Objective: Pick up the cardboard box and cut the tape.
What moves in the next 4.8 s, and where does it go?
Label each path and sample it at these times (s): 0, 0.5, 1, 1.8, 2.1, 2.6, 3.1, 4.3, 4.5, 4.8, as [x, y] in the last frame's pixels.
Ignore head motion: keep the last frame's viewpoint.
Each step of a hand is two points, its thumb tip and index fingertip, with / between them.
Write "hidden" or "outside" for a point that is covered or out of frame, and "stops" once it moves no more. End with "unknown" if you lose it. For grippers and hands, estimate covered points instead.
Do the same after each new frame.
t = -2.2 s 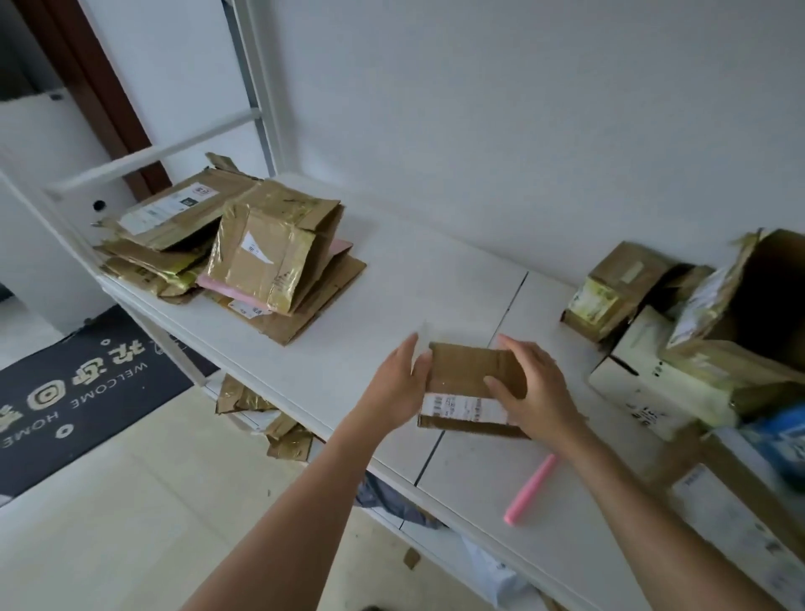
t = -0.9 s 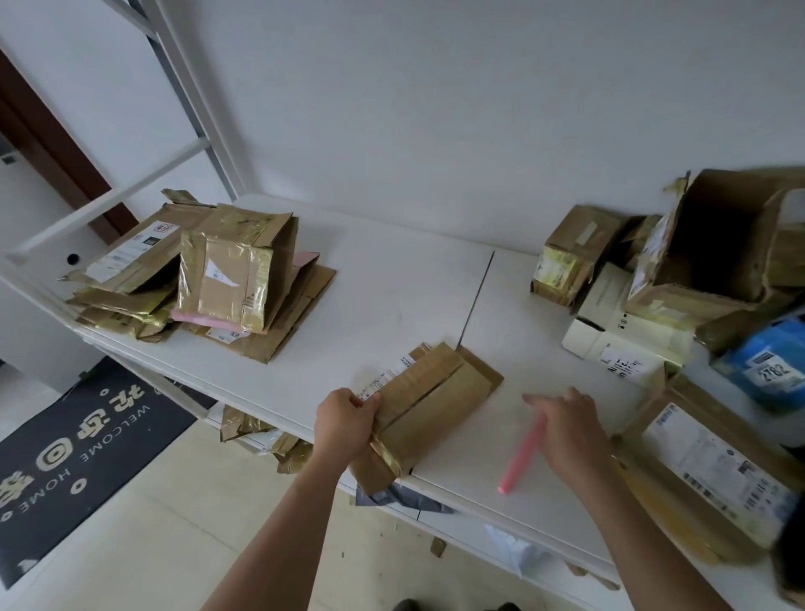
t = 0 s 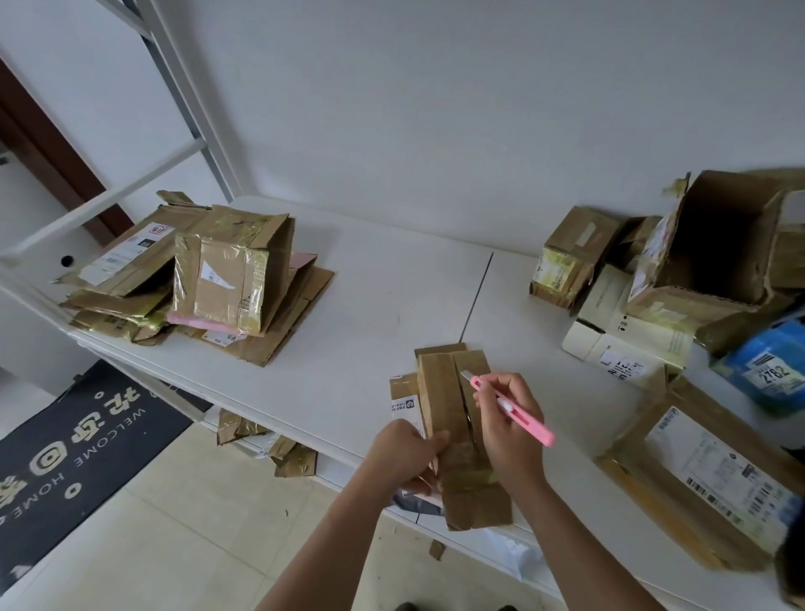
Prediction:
small cardboard box with blue-edged label: [455, 431] [457, 427] [455, 429] [460, 429] [464, 431] [448, 432] [431, 423] stops
pink utility knife: [511, 408] [506, 392] [478, 387] [537, 489] [555, 511] [571, 501] [553, 459] [547, 481] [549, 507] [556, 448]
left hand: [443, 430]/[428, 455] [433, 406]/[432, 419] [437, 402]/[431, 424] [437, 402]/[430, 420] [437, 404]/[439, 352] [438, 391]/[404, 374] [456, 447]/[436, 372] [447, 443]/[436, 373] stops
right hand: [480, 387]/[480, 386] [475, 375]/[477, 372] [456, 369]/[461, 367] [485, 465]/[497, 479] [505, 472]/[513, 491] [536, 453]/[536, 458] [523, 419]/[522, 427] [511, 445]/[512, 455] [509, 471]/[513, 482] [523, 417]/[522, 424]

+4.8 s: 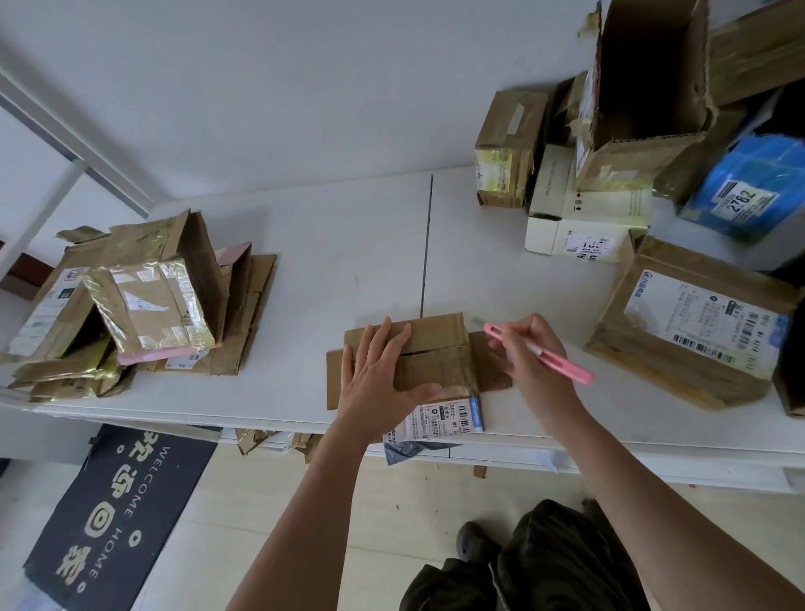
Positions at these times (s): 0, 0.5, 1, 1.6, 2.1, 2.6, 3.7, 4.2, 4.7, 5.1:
small cardboard box with blue-edged label: [415, 370] [415, 371] [414, 371] [418, 370] [409, 382] [410, 378] [397, 360] stops
pink utility knife: [538, 353] [549, 396] [535, 373] [570, 375] [526, 393] [520, 393] [491, 353] [512, 391] [505, 366] [525, 381]
left hand: [437, 382]/[405, 321] [439, 381]/[405, 320] [438, 381]/[406, 321] [444, 346]/[383, 331] [400, 339]/[337, 307] [387, 338]/[349, 325] [424, 394]/[385, 314] stops
right hand: [501, 333]/[501, 340] [505, 379]/[509, 390] [497, 358]/[501, 366] [521, 349]/[520, 357] [490, 366]/[492, 371] [485, 360]/[486, 366] [465, 332]/[467, 341] [479, 371]/[479, 380] [475, 349]/[475, 358] [490, 363]/[488, 378]

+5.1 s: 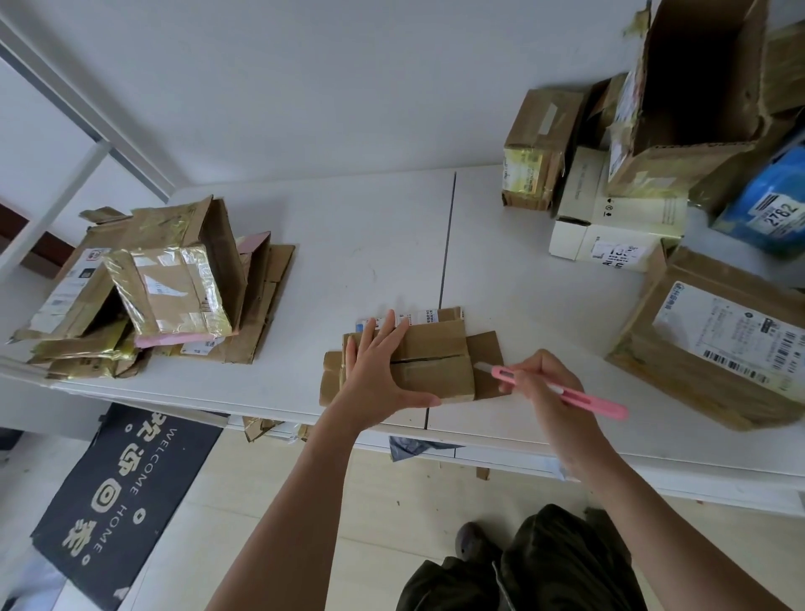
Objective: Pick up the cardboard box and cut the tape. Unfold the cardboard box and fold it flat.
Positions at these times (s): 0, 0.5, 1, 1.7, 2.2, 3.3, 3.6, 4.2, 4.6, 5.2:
small cardboard box with blue-edged label: [413, 360] [414, 359] [407, 359] [401, 338] [412, 331] [434, 340] [438, 340] [433, 356] [442, 359] [427, 370]
pink utility knife: [556, 391] [552, 409] [552, 361] [577, 365] stops
left hand: [440, 395]/[404, 313] [440, 395]/[404, 314] [435, 365]/[380, 334] [385, 327]/[368, 302] [390, 339]/[389, 310] [386, 339]/[390, 315] [384, 338]/[394, 328] [381, 334]/[385, 307] [423, 358]/[402, 325] [376, 351]/[371, 376]
right hand: [511, 368]/[508, 382] [504, 386]/[503, 397] [543, 364]/[540, 320] [415, 316]/[435, 259] [401, 327]/[442, 275] [476, 343]/[471, 275] [485, 332]/[505, 254] [454, 333]/[455, 275] [458, 340]/[470, 292] [458, 352]/[474, 312]

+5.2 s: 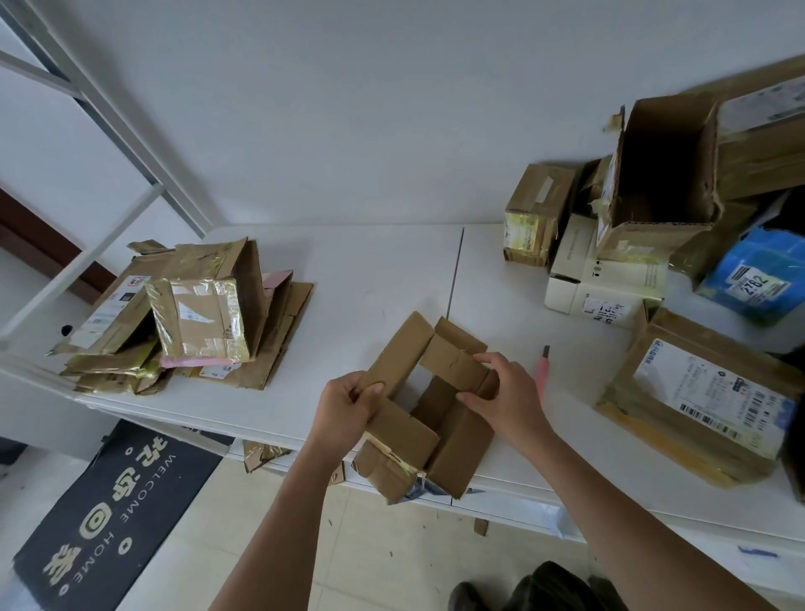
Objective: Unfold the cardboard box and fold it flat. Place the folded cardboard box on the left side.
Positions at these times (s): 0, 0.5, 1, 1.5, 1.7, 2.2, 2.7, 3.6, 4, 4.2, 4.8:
small cardboard box with blue-edged label: [425, 406] [413, 408] [418, 402] [398, 361] [414, 400] [416, 409] [406, 410] [336, 377] [110, 333] [20, 351] [172, 321]
left hand: [379, 385]/[372, 407] [366, 363]/[358, 354] [414, 393]/[321, 349] [391, 384]/[409, 356] [399, 432]/[424, 397] [393, 434]/[403, 399] [401, 440]/[370, 388] [284, 419]/[279, 406] [143, 399]/[137, 385] [44, 406]/[33, 411] [175, 362]/[177, 336]
right hand: [455, 391]/[472, 355] [468, 369]/[469, 389] [468, 351]/[467, 377] [461, 365]/[451, 344] [482, 398]/[465, 382] [430, 379]/[438, 344] [418, 404]/[429, 351] [386, 361]/[429, 310] [184, 347]/[218, 287] [97, 347]/[125, 295] [252, 318]/[274, 285]

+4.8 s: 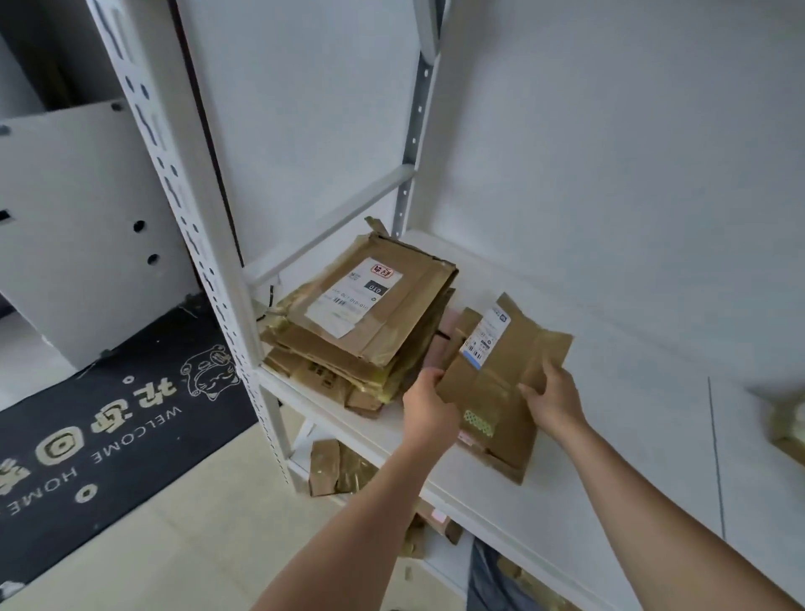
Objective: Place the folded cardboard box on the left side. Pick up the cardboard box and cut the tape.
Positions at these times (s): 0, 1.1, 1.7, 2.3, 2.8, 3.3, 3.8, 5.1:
small cardboard box with blue-edged label: [501, 375] [503, 373] [496, 380] [490, 386] [488, 381] [504, 358] [494, 352] [494, 352]
left hand: [444, 406]/[451, 374] [464, 406]/[450, 372] [452, 402]/[463, 340] [488, 398]/[463, 351] [489, 407]/[462, 355] [551, 409]/[501, 342] outside outside
right hand: [520, 385]/[547, 357] [525, 387]/[541, 367] [522, 387]/[534, 383] [502, 374]/[519, 352] [498, 372]/[516, 350] [584, 399]/[588, 358] outside outside

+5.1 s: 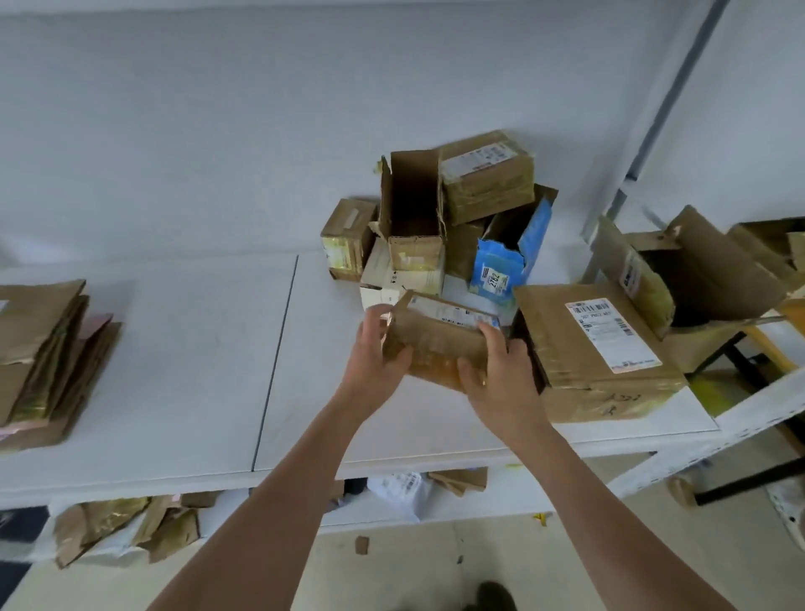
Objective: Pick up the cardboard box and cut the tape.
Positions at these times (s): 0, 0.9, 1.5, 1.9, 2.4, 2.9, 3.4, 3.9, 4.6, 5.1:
pink utility knife: [350, 394] [350, 394] [404, 356] [341, 360] [343, 371] [342, 375] [391, 413] [482, 414] [443, 384] [420, 389]
cardboard box with orange tape: [438, 338] [256, 409] [318, 416] [324, 418] [321, 415] [324, 415] [322, 413] [326, 395] stops
left hand: [407, 345]/[402, 311] [209, 373]/[200, 374] [292, 375]/[283, 361] [303, 374]/[289, 380] [287, 376]/[288, 379] [290, 373]/[291, 380] [290, 373]/[289, 384] [274, 383]/[264, 382] [367, 388]/[342, 342] [354, 400]/[342, 340]
right hand: [461, 356]/[481, 316] [339, 356]/[332, 349] [383, 346]/[395, 347] [311, 347]/[313, 356] [308, 367]/[315, 365] [309, 375]/[314, 369] [351, 421]/[363, 423] [441, 397]/[450, 397] [416, 368]/[414, 371] [393, 366]/[395, 373]

